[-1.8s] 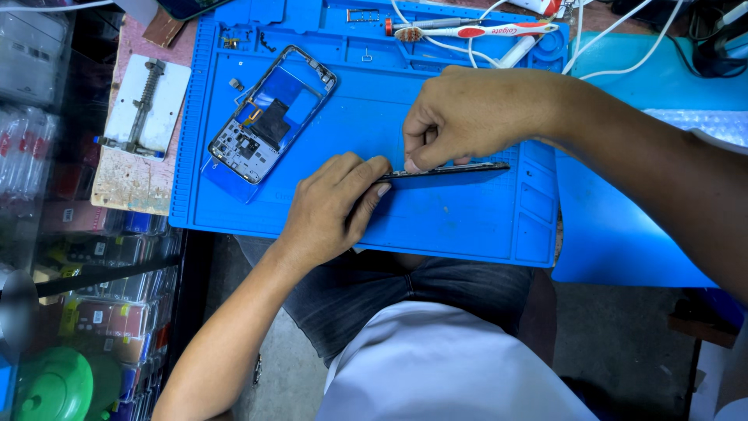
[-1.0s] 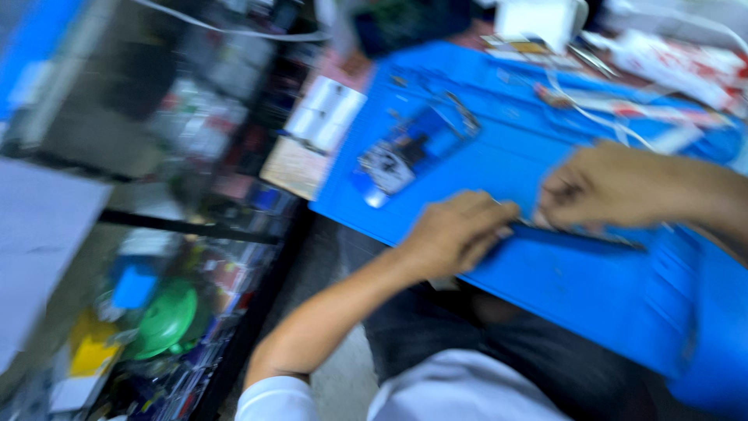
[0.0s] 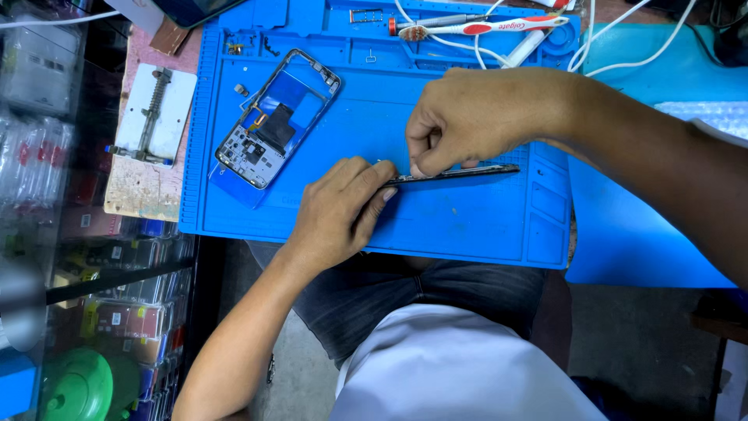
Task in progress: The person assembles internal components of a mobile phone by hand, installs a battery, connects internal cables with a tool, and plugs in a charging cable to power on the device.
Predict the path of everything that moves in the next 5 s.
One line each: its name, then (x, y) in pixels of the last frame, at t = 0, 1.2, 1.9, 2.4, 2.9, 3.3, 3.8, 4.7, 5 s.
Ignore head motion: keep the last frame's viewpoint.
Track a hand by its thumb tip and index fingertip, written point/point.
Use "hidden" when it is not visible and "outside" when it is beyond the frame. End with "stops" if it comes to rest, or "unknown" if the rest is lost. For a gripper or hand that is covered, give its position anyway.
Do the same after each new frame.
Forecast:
black Oppo smartphone with open back: (444, 175) (442, 172) (441, 169) (442, 168) (440, 172) (429, 165) (426, 165) (403, 218) (412, 222)
left hand: (393, 190)/(394, 169) (396, 187)/(394, 168) (395, 184)/(393, 163) (393, 184)/(393, 165) (393, 184)/(393, 163) (389, 165)/(387, 140) (390, 164)/(388, 139) (406, 213)/(404, 168) (413, 216)/(407, 175)
right hand: (421, 180)/(435, 176) (422, 174)/(432, 166) (416, 171)/(426, 165) (416, 172)/(426, 165) (412, 169)/(422, 163) (413, 123)/(431, 133) (459, 172)/(455, 145) (433, 256)/(436, 230) (443, 212)/(447, 200)

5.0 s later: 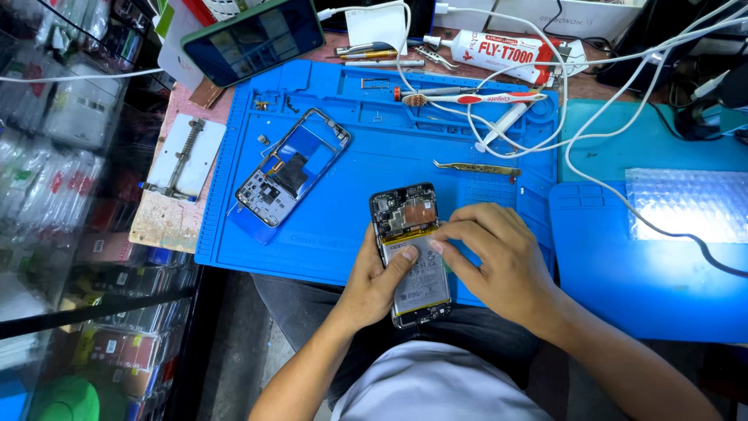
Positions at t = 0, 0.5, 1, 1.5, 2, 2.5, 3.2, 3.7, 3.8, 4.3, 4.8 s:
black Oppo smartphone with open back: (411, 255) (418, 260) (417, 259) (426, 227) (420, 234) (448, 198) (397, 253) (407, 260) (412, 261) (404, 253) (404, 258)
left hand: (413, 251)/(408, 214) (406, 239)/(412, 228) (409, 237)/(409, 230) (432, 256)/(415, 197) (453, 266)/(411, 195) (477, 243)/(392, 164) (360, 255)/(434, 222) (386, 272)/(436, 260) (384, 271)/(439, 254) (375, 260)/(435, 251) (373, 258)/(436, 260)
right hand: (439, 247)/(443, 236) (437, 243)/(439, 200) (437, 254)/(440, 242) (425, 304)/(448, 201) (436, 283)/(423, 227) (511, 214)/(470, 198) (486, 299)/(515, 302) (465, 297)/(493, 301) (467, 279)/(489, 284) (467, 281)/(481, 290) (475, 253)/(470, 253)

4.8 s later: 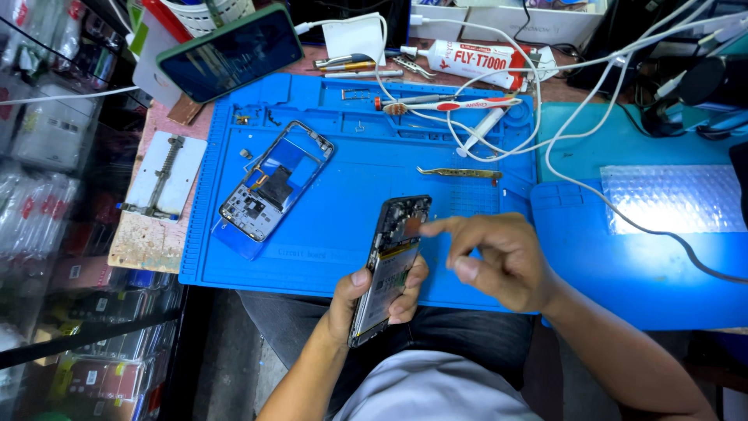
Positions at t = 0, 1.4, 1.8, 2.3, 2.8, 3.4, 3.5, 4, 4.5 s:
black Oppo smartphone with open back: (389, 267) (384, 236) (370, 212) (367, 200) (364, 205) (360, 208) (360, 201) (363, 192) (318, 165)
white charging cable: (534, 70) (534, 70) (534, 70) (529, 109) (534, 109) (542, 100) (548, 97) (556, 117) (656, 161)
left hand: (358, 268)/(422, 266) (395, 221)/(393, 207) (376, 226)/(394, 195) (353, 209)/(389, 183) (363, 222)/(392, 190) (358, 222)/(384, 183) (357, 220)/(378, 177) (368, 226)/(376, 158) (331, 180)/(318, 124)
right hand: (459, 257)/(454, 257) (402, 274)/(406, 255) (445, 140)/(440, 139) outside outside outside outside outside (455, 203)/(451, 199)

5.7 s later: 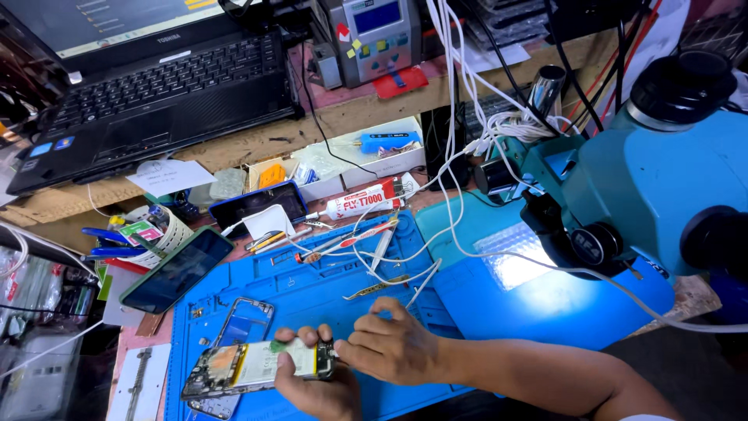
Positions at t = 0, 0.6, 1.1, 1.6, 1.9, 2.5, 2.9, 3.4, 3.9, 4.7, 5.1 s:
black Oppo smartphone with open back: (259, 367) (295, 331) (273, 342) (291, 319) (276, 335) (308, 325) (290, 336) (290, 333) (291, 333) (290, 334) (311, 337)
white charging cable: (430, 275) (432, 267) (411, 275) (429, 240) (418, 242) (416, 246) (415, 241) (424, 241) (427, 239) (426, 238) (432, 251)
left hand: (280, 356)/(287, 338) (273, 361)/(263, 324) (242, 353)/(249, 309) (253, 333)/(247, 313) (240, 349)/(231, 333) (239, 362)/(248, 347) (243, 355)/(245, 338) (244, 353)/(248, 335) (246, 350)/(251, 334) (243, 348)/(251, 331) (254, 361)/(262, 349)
right hand: (348, 357)/(337, 344) (347, 349)/(344, 335) (331, 367)/(341, 355) (350, 317)/(332, 271) (334, 342)/(319, 274) (342, 352)/(315, 294) (343, 344)/(318, 286) (347, 344)/(323, 285) (350, 342)/(326, 283) (349, 340)/(326, 281) (351, 357)/(328, 299)

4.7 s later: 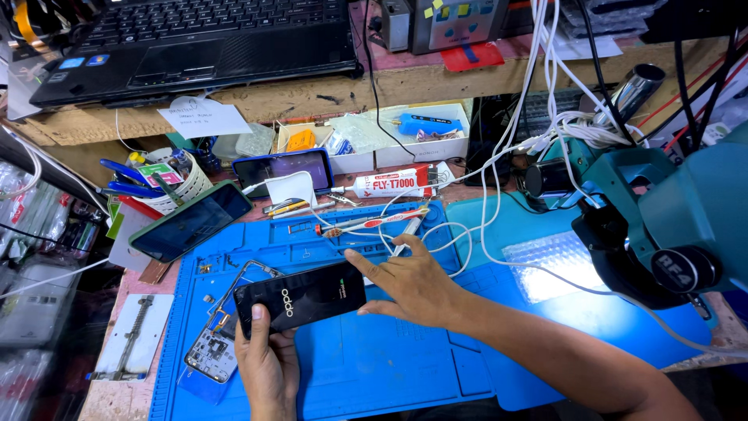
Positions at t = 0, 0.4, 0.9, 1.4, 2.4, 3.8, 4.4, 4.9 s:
black Oppo smartphone with open back: (300, 299) (316, 308) (324, 326) (355, 344) (358, 351) stops
white charging cable: (453, 226) (449, 244) (442, 252) (448, 260) stops
left hand: (256, 304)/(265, 289) (265, 320)/(273, 309) (268, 341)/(283, 328) (299, 367)/(314, 346) (181, 267)/(175, 238) (196, 280)/(166, 246) (195, 281)/(170, 232) (194, 293)/(166, 261)
right hand: (365, 315)/(351, 251) (365, 332)/(351, 269) (367, 348)/(348, 283) (368, 345)/(359, 330) outside outside outside outside

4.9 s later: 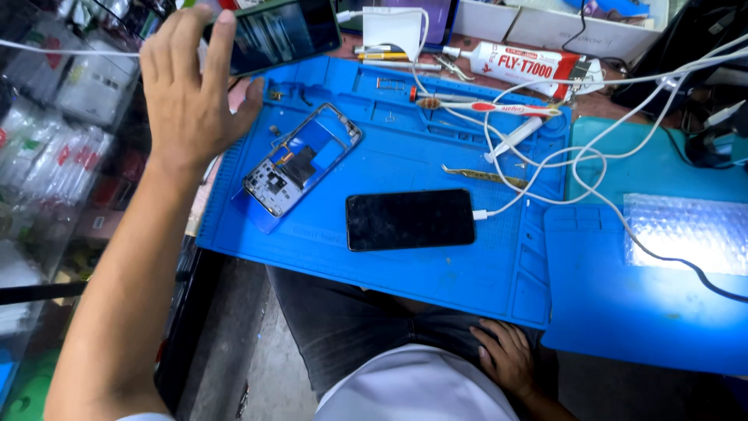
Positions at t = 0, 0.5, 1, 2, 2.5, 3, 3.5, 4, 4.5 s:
left hand: (247, 95)/(221, 35) (304, 233)/(266, 177) (301, 198)/(258, 144) (390, 261)/(386, 249) (388, 263)/(386, 255) (386, 274)/(385, 267) (385, 289)/(386, 284) (364, 310)/(367, 303) (357, 328)/(362, 311)
right hand: (482, 349)/(475, 329) (480, 346)/(474, 326) (479, 308)/(477, 292) (353, 312)/(353, 310) (335, 311)/(340, 307) (336, 336)/(338, 335) (332, 314)/(339, 311) (473, 327)/(482, 315) (521, 408)/(484, 387)

